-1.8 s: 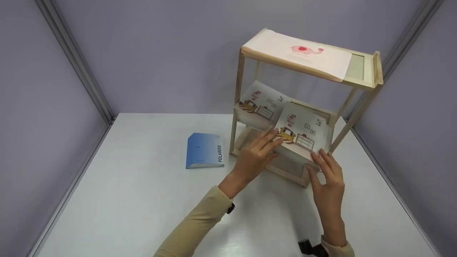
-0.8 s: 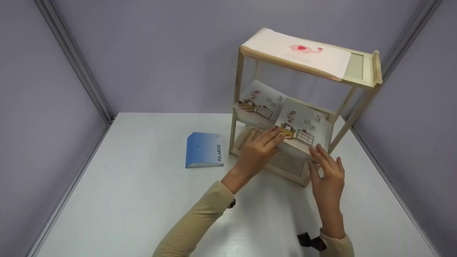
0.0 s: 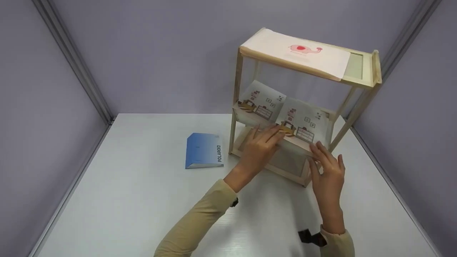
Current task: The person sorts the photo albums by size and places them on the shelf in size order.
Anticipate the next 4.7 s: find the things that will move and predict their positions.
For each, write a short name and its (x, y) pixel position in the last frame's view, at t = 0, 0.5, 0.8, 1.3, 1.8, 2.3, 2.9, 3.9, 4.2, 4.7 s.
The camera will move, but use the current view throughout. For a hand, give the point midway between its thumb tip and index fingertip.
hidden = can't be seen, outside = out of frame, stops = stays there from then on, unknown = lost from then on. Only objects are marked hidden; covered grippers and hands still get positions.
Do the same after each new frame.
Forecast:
white illustrated photo album: (301, 127) (302, 125) (302, 124) (302, 123) (303, 122) (303, 120) stops
left hand: (282, 139) (282, 137) (282, 136) (282, 134) (283, 132) (283, 131) (283, 129) (284, 130) (283, 130) (278, 133)
right hand: (309, 151) (309, 149) (310, 148) (310, 147) (310, 145) (311, 143) (311, 142) (309, 141) (307, 142) (299, 142)

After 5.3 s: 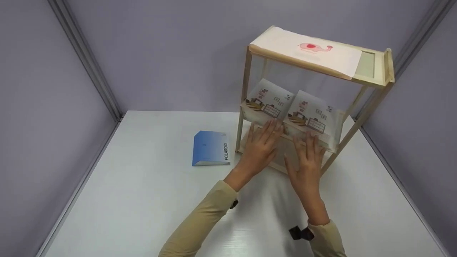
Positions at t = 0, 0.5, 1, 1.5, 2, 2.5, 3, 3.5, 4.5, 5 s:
left hand: (280, 137) (270, 140) (264, 142) (257, 146) (250, 148) (244, 152) (233, 155) (221, 156) (208, 158) (205, 159)
right hand: (289, 146) (276, 151) (268, 154) (263, 156) (259, 158) (252, 162) (247, 164) (245, 164) (242, 165) (241, 162)

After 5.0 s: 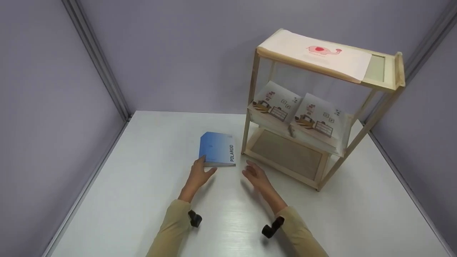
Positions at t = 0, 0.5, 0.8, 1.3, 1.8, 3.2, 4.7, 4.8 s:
left hand: (211, 161) (208, 161) (206, 160) (204, 156) (202, 154) (203, 155) (204, 160) (204, 161)
right hand: (246, 164) (245, 162) (243, 160) (242, 159) (239, 156) (235, 160) stops

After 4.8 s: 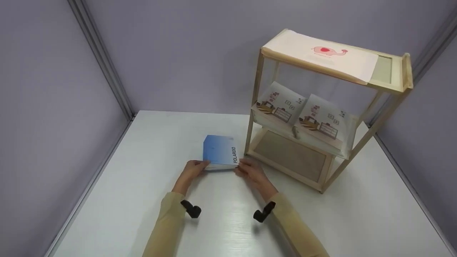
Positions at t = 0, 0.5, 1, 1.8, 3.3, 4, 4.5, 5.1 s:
small blue Polaroid album: (221, 151) (220, 150) (220, 151) (220, 154) (225, 163) (230, 168) (234, 168) (239, 170)
left hand: (207, 161) (207, 163) (206, 164) (205, 167) (206, 173) (210, 176) (214, 176) (219, 177)
right hand: (239, 162) (238, 161) (238, 163) (235, 166) (237, 176) (240, 182) (245, 183) (249, 185)

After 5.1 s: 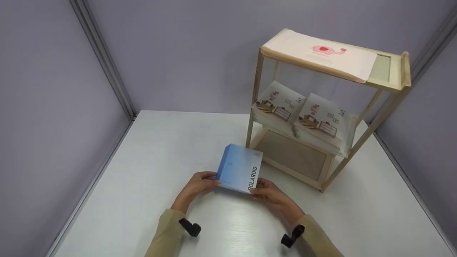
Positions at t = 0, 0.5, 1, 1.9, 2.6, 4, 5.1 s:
small blue Polaroid album: (239, 168) (243, 170) (247, 171) (256, 171) (260, 171) (261, 166) (263, 162)
left hand: (219, 176) (223, 176) (226, 175) (234, 174) (238, 173) (240, 166) (246, 164)
right hand: (250, 184) (254, 185) (256, 186) (264, 186) (268, 186) (270, 182) (274, 175)

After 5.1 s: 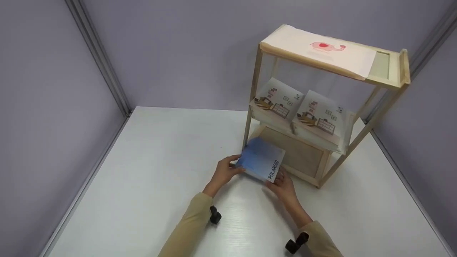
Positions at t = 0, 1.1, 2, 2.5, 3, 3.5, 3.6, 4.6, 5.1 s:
small blue Polaroid album: (261, 159) (263, 158) (264, 157) (265, 156) (266, 154) (267, 153) (267, 153) (268, 149) (269, 148)
right hand: (272, 172) (269, 172) (269, 170) (270, 169) (270, 167) (271, 166) (271, 166) (272, 163) (272, 162)

